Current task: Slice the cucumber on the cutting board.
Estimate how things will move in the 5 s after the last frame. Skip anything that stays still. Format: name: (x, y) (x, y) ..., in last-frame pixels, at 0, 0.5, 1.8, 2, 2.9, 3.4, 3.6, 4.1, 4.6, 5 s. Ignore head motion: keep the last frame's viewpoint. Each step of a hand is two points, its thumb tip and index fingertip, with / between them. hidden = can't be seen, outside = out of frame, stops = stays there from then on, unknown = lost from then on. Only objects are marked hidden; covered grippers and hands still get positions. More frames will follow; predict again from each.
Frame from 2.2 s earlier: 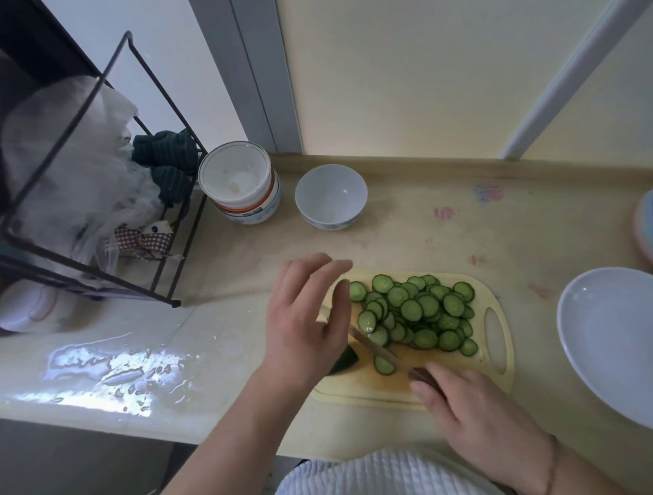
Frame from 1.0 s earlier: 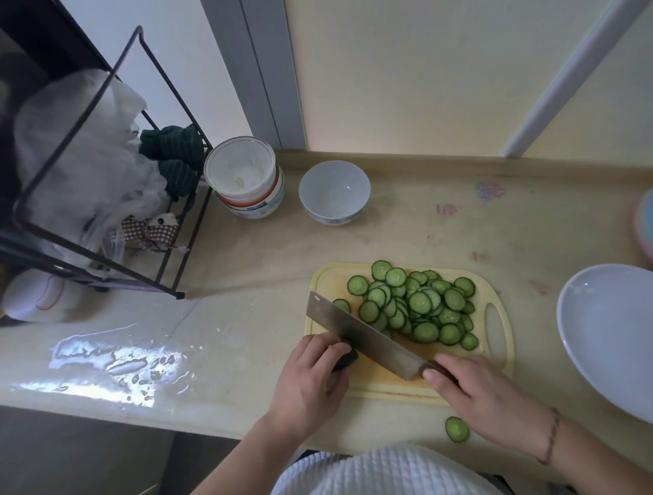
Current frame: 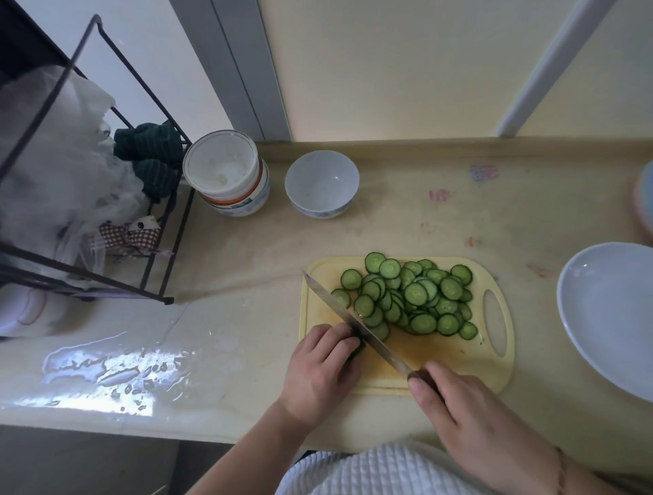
steel cleaver with brown handle: (362, 330) (359, 324) (338, 317) (344, 313) (333, 314) (342, 324) (338, 320) (339, 318) (327, 317) (338, 313)
dark green cucumber end piece: (356, 348) (356, 349) (353, 349) (350, 350) (349, 351) (348, 353) (348, 352) (346, 353) stops
right hand: (418, 382)/(433, 405) (413, 372)/(424, 397) (377, 362)/(386, 376) (386, 353)/(395, 376) (372, 354)/(379, 368) (397, 379)/(407, 397) (387, 369)/(399, 389) (389, 370)/(402, 392) (370, 363)/(385, 381) (379, 357)/(391, 379)

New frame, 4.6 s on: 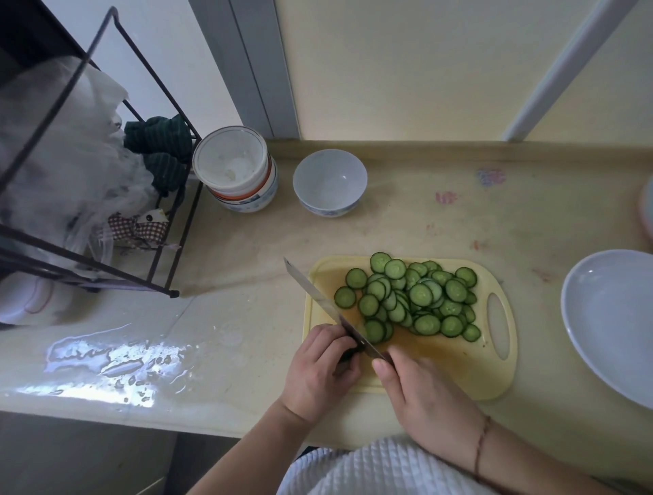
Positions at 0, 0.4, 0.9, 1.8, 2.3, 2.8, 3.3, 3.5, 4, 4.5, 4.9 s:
right hand: (375, 361)/(389, 380) (385, 356)/(395, 378) (385, 373)/(397, 390) (389, 374)/(399, 392) (376, 343)/(386, 365) (378, 370)/(389, 386) (382, 343)/(390, 365) (380, 365)/(397, 388) (359, 352)/(370, 369) (374, 366)/(388, 386) (368, 367)/(386, 385)

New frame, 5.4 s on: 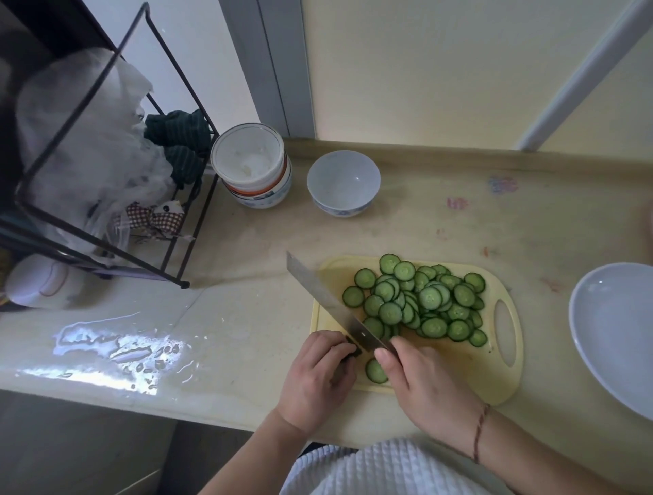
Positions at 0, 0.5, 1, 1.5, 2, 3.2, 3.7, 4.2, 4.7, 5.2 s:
steel cleaver with brown handle: (337, 308) (331, 315) (331, 301) (328, 317) (317, 298) (361, 317) (405, 367) (407, 354) (404, 342) (371, 342)
dark green cucumber end piece: (350, 355) (348, 357) (349, 356) (348, 358) hidden (335, 360) (331, 360) (333, 360) (333, 361) hidden
left hand: (348, 352)/(350, 344) (349, 351)/(350, 347) (348, 353)/(348, 348) (349, 354)/(349, 349) (347, 356)/(348, 347) (332, 359)/(335, 356) (331, 363)/(332, 359) (331, 363)/(334, 358) (331, 363)/(333, 360) (346, 364)/(350, 360)
right hand: (380, 352)/(393, 373) (373, 365)/(384, 381) (367, 336)/(383, 359) (373, 367)/(383, 381) (356, 334)/(369, 353) (417, 337)/(440, 356) (475, 381)/(500, 397) (481, 359)/(491, 374) (482, 348)/(490, 360) (448, 384)/(451, 358)

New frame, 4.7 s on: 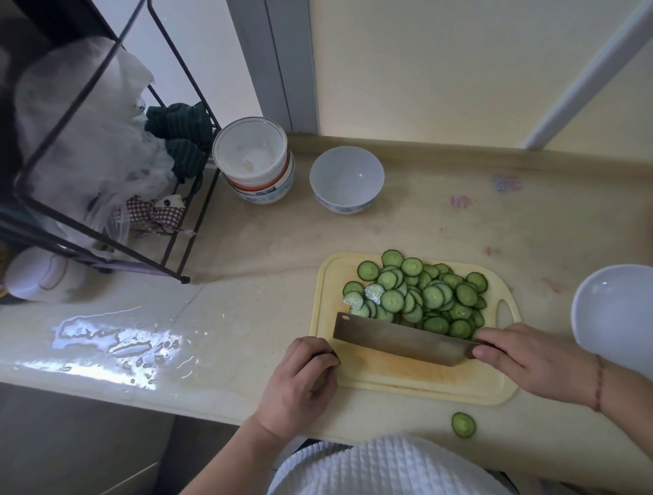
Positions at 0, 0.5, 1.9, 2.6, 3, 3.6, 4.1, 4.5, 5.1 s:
steel cleaver with brown handle: (405, 341) (373, 340) (384, 320) (359, 337) (357, 333) (362, 340) (345, 319) (346, 328) (341, 311)
dark green cucumber end piece: (334, 358) hidden (373, 352) (342, 352) (356, 350) stops
left hand: (331, 360)/(334, 357) (347, 362)/(351, 358) (352, 296)/(364, 296) (341, 352)/(340, 346) (353, 353)/(353, 349) (354, 353)/(355, 349) (354, 356)/(354, 347) stops
right hand: (485, 348)/(492, 361) (450, 384)/(453, 358) (435, 369)/(436, 357) (412, 369)/(431, 402) (412, 374)/(422, 400) (427, 390)/(430, 411) (396, 358)/(399, 381) (405, 375)/(417, 401) (392, 347)/(399, 375)

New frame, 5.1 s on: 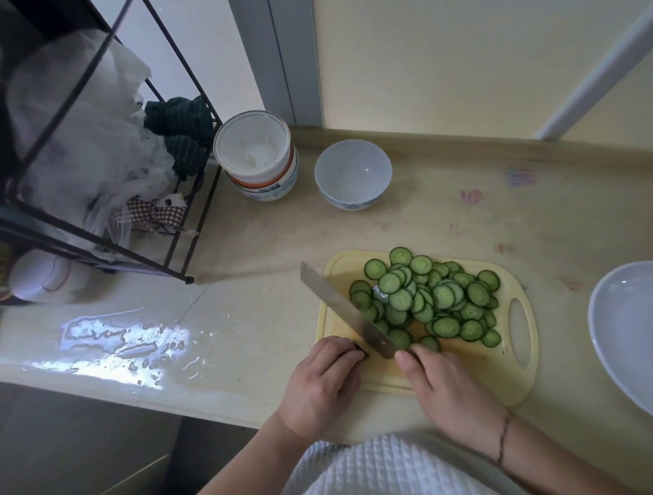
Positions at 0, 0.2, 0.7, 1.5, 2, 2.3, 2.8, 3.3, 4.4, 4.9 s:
steel cleaver with brown handle: (349, 313) (350, 316) (338, 324) (344, 324) (348, 306) (341, 320) (332, 313) (340, 323) (342, 329) (347, 310)
right hand: (402, 351)/(409, 379) (403, 361)/(412, 389) (390, 373)/(401, 391) (400, 378)/(412, 397) (397, 345)/(410, 370) (398, 373)/(408, 393) (382, 356)/(393, 375) (393, 375)/(407, 396) (396, 382)/(409, 402) (395, 347)/(405, 375)

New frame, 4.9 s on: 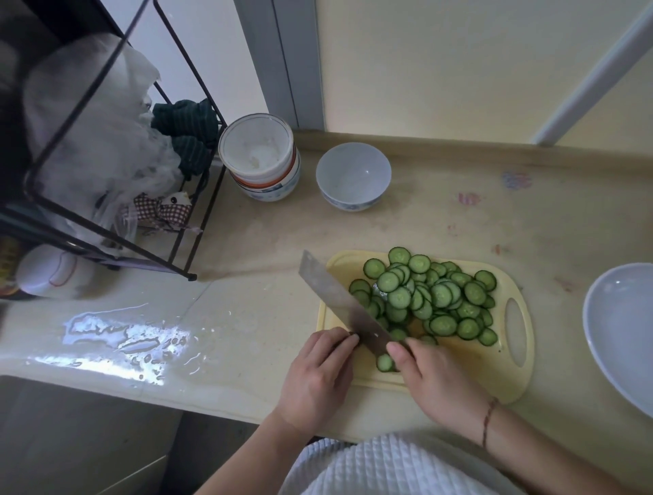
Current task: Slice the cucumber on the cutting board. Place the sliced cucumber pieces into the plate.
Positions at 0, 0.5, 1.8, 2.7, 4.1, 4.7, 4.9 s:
steel cleaver with brown handle: (346, 306) (418, 283) (358, 344) (580, 328) (525, 340) (538, 341) (538, 340)
dark green cucumber end piece: (356, 338) (344, 266) stops
left hand: (349, 352)/(354, 337) (347, 272)/(345, 260) (422, 334)/(420, 334) (473, 336)/(483, 311) (520, 334)/(486, 282) (528, 332)/(500, 282) (527, 331)/(498, 281)
right hand: (392, 342)/(402, 371) (464, 337)/(451, 365) (445, 410)/(437, 368) (620, 397)/(592, 419) (561, 373)/(555, 409) (576, 376)/(576, 420) (573, 375)/(571, 415)

